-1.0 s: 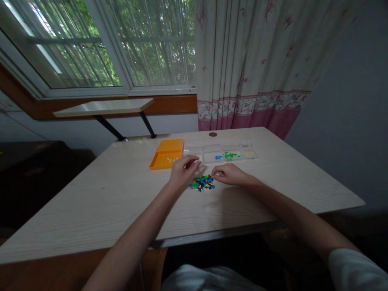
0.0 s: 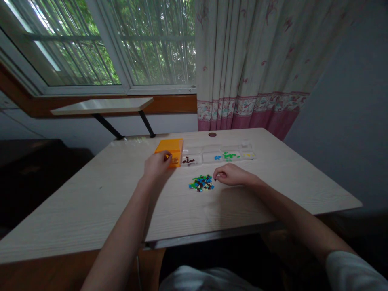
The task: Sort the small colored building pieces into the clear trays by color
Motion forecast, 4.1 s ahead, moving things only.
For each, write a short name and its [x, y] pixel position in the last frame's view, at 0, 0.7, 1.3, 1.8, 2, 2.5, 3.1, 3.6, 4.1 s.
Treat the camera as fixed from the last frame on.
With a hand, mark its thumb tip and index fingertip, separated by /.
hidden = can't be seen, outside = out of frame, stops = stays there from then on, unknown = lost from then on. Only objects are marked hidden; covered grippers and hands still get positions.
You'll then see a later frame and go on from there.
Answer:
small brown building piece: [215, 179] [208, 171] [205, 168] [198, 159] [198, 159] [190, 157] stops
left hand: [172, 157]/[171, 157] [207, 176]/[207, 173] [203, 170]/[204, 168] [198, 163]/[197, 160] [197, 163]/[197, 160] [190, 158]/[189, 158] [190, 160]/[189, 159] [195, 166]/[196, 165] [198, 168]/[199, 168]
right hand: [221, 178]/[215, 179] [212, 172]/[210, 171] [211, 172]/[210, 171] [213, 176]/[209, 176] [213, 176]/[209, 177] [213, 177]/[208, 177] [213, 177]/[207, 177] [213, 179]/[208, 178] [214, 180]/[209, 179]

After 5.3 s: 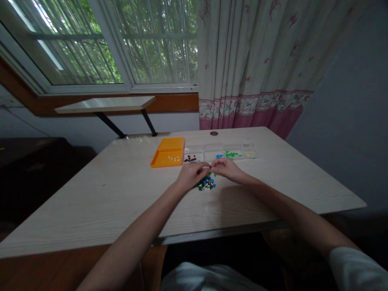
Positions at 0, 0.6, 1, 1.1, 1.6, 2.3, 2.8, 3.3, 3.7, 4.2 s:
small brown building piece: [210, 167] [202, 158] [201, 157] [201, 158] [189, 153] hidden hidden hidden hidden hidden
small white building piece: hidden hidden hidden hidden hidden [216, 181] [212, 165] [210, 167] [202, 161] [201, 161]
left hand: [208, 170]/[210, 167] [200, 161]/[201, 158] [200, 161]/[200, 158] [200, 160]/[200, 158] [191, 156]/[189, 154] [203, 168]/[205, 167] [209, 170]/[209, 167] [208, 169]/[208, 169] [202, 163]/[201, 162] [201, 162]/[200, 161]
right hand: [210, 170]/[211, 168] [213, 183]/[213, 179] [215, 182]/[215, 179] [216, 183]/[215, 180] [221, 182]/[219, 182] [220, 183]/[217, 184] [212, 168]/[211, 170] [211, 167]/[211, 169] [212, 193]/[211, 189] [211, 192]/[210, 190]

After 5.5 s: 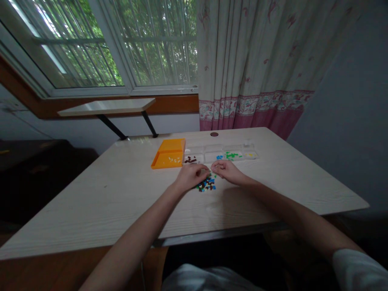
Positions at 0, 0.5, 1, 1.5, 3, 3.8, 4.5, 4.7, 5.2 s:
small white building piece: [212, 167] [210, 167] [210, 168] [203, 160] hidden hidden hidden hidden hidden
small white building piece: hidden hidden hidden hidden [214, 172] [211, 167] [202, 161] stops
left hand: [208, 173]/[207, 171] [208, 171]/[208, 169] [208, 171]/[209, 169] [202, 163]/[201, 160] [174, 154]/[172, 151] [212, 171]/[210, 169] [203, 165]/[202, 162] [201, 163]/[200, 160] [199, 162]/[198, 159]
right hand: [211, 169]/[212, 171] [211, 168]/[211, 171] [211, 169]/[211, 171] [220, 184]/[212, 186] [214, 176]/[215, 177] [212, 167]/[211, 168] [218, 173]/[217, 172] [220, 175]/[216, 175] [219, 176]/[217, 176]

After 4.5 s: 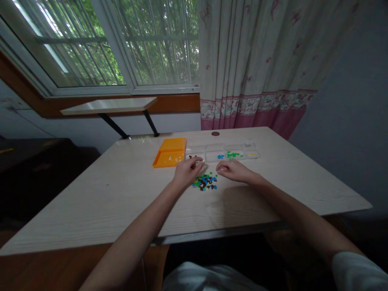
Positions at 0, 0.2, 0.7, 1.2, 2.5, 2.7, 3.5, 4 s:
small green building piece: hidden hidden hidden hidden [210, 168] [210, 168] [220, 156] [228, 152]
left hand: [203, 164]/[202, 161] [201, 163]/[201, 159] [200, 161]/[199, 159] [174, 155]/[170, 154] [209, 170]/[208, 169] [209, 171]/[209, 169] [204, 171]/[211, 168] [202, 171]/[205, 170]
right hand: [219, 172]/[217, 172] [221, 175]/[217, 174] [220, 176]/[217, 175] [221, 171]/[219, 171] [212, 172]/[211, 170] [213, 171]/[211, 170] [222, 159]/[221, 158] [230, 154]/[229, 152]

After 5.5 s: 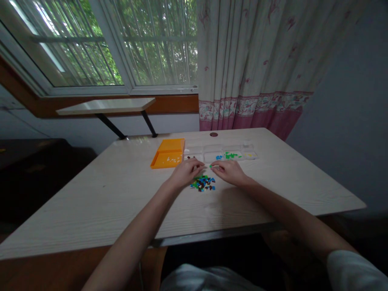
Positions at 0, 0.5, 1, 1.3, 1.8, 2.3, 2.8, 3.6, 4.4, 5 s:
small green building piece: [210, 167] [219, 160] [231, 151] hidden hidden hidden hidden hidden hidden hidden
small green building piece: hidden hidden hidden hidden hidden [207, 173] [219, 157] [229, 150] hidden hidden
left hand: [202, 169]/[204, 167] [193, 180]/[195, 181] [194, 178]/[195, 180] [199, 171]/[199, 174] [204, 173]/[203, 175] [205, 170]/[205, 174] [198, 174]/[203, 174] [198, 172]/[200, 173] [203, 171]/[204, 171] [203, 171]/[208, 170]
right hand: [213, 168]/[212, 166] [221, 163]/[219, 161] [232, 153]/[231, 152] [232, 155]/[229, 152] [209, 175]/[207, 173] [209, 174]/[209, 173] [222, 159]/[219, 158] [232, 151]/[230, 150] [210, 174]/[208, 171] [214, 169]/[212, 168]

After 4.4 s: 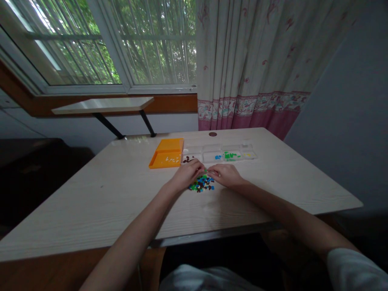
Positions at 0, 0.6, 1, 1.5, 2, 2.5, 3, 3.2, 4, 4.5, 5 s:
small green building piece: [206, 171] [209, 167] [217, 158] [217, 157] [228, 151] hidden hidden hidden hidden hidden hidden
small blue building piece: hidden hidden hidden hidden hidden hidden hidden hidden [208, 170] [209, 168] [217, 160]
right hand: [210, 174]/[208, 171] [214, 168]/[212, 167] [220, 160]/[218, 160] [220, 160]/[219, 159] [229, 152]/[228, 150] [233, 151]/[232, 150] [215, 169]/[213, 169] [214, 170]/[212, 170] [210, 172]/[209, 171] [212, 169]/[210, 169] [220, 163]/[218, 162]

